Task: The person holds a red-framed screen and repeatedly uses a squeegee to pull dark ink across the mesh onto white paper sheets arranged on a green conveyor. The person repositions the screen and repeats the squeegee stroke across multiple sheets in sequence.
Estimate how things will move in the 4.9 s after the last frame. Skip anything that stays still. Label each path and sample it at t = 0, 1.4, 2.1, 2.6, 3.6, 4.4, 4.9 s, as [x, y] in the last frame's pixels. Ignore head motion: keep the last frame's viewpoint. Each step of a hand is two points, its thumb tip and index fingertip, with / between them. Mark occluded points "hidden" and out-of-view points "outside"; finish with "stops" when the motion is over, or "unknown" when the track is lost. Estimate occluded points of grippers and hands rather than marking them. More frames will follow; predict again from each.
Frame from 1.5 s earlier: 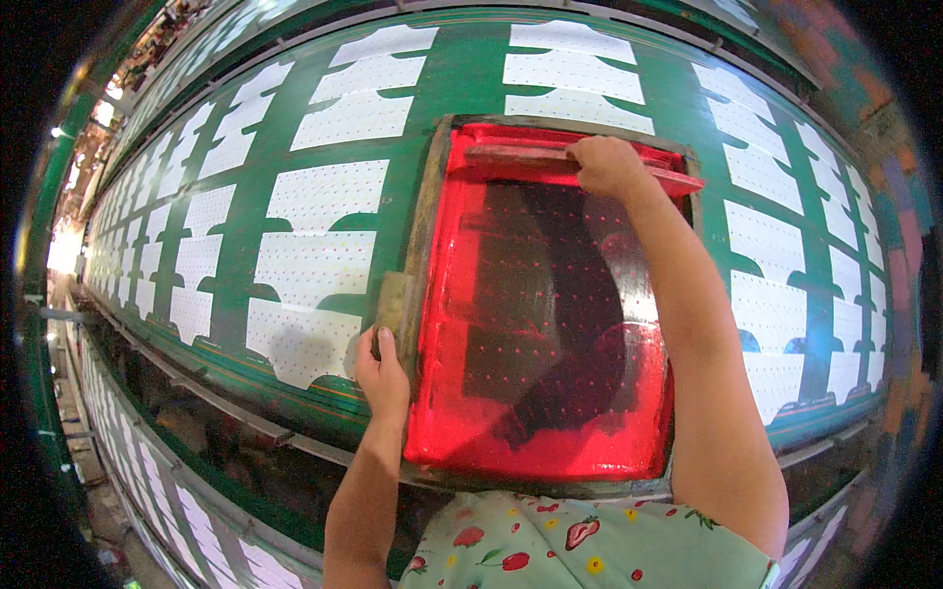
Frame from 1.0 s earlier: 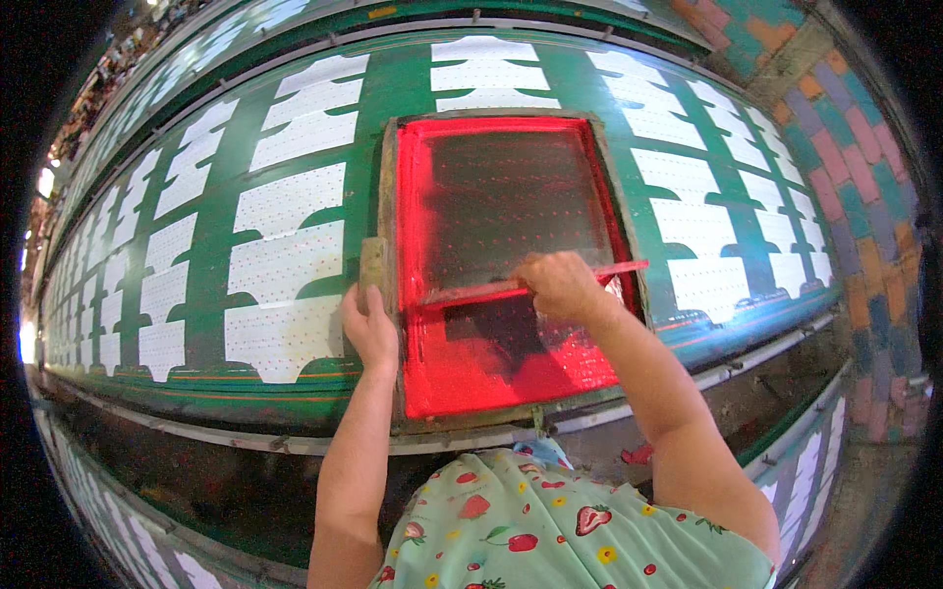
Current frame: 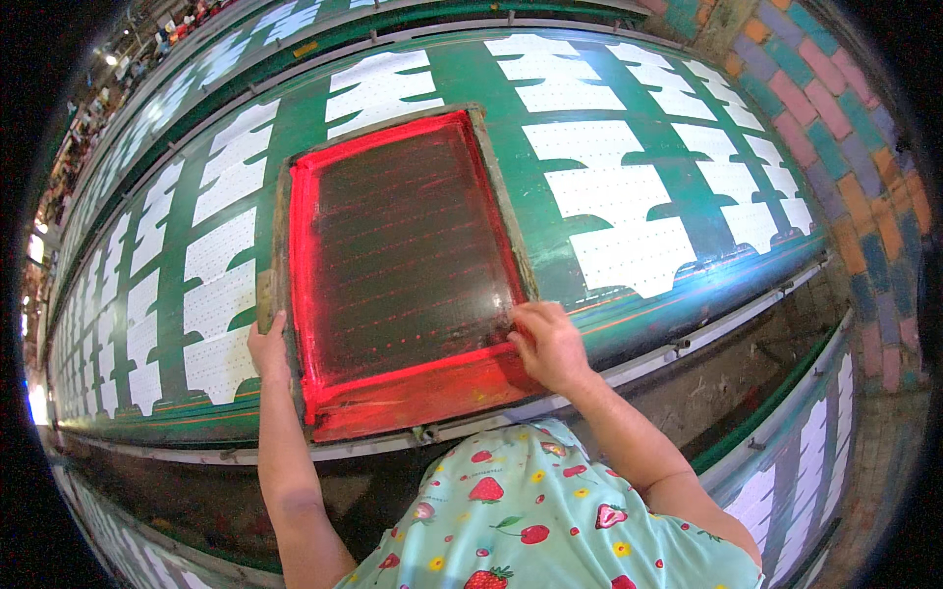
red-framed printing screen: [402, 268] [460, 232] [611, 207] [603, 219] [619, 212] [603, 211] [602, 216]
red ink-stained squeegee: [427, 398] [491, 379] [650, 331] [673, 320] [656, 300] [576, 118] [581, 122]
left hand: [281, 311]/[274, 312] [306, 291]/[299, 288] [500, 250]/[485, 249] [512, 249]/[494, 247] [521, 242]/[499, 240] [507, 266]/[504, 271] [499, 261]/[499, 270]
right hand: [513, 338]/[516, 312] [589, 275]/[595, 261] [701, 255]/[702, 244] [694, 338]/[685, 317] [668, 302]/[651, 287] [585, 117]/[572, 113] [586, 120]/[577, 117]

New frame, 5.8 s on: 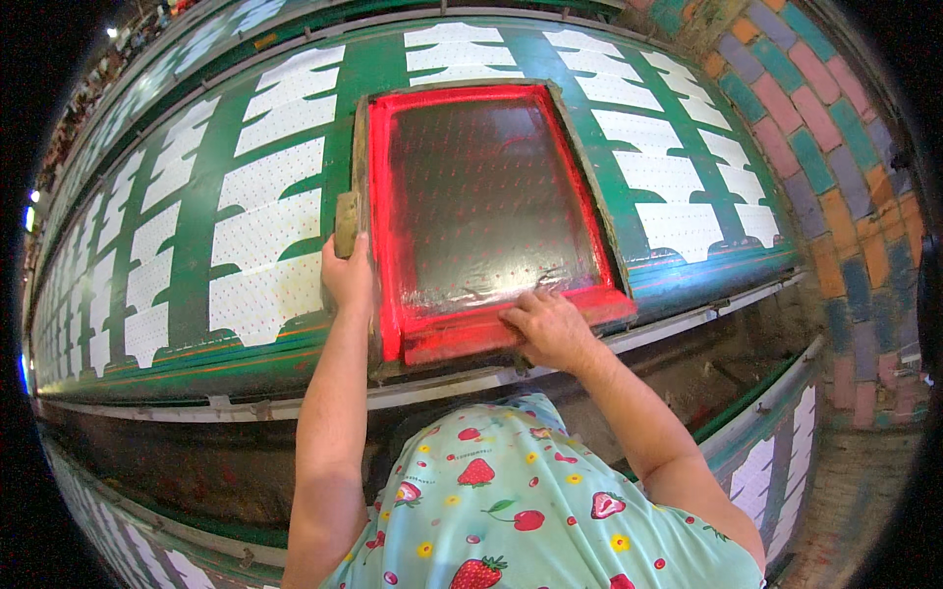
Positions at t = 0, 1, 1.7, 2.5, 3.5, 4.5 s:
red-framed printing screen: [486, 218] [485, 213] [548, 193] [667, 193] stops
red ink-stained squeegee: [516, 327] [513, 343] [575, 321] [695, 298] [705, 271] [658, 158]
left hand: [362, 232]/[341, 231] [347, 248]/[338, 253] [379, 224]/[367, 226] [584, 206]/[569, 203] [606, 205]/[577, 201] [586, 212]/[572, 205]
right hand: [515, 341]/[509, 315] [617, 302]/[612, 295] [664, 272]/[661, 265] [730, 270]/[728, 265] [715, 279]/[700, 267] [660, 164]/[649, 154]

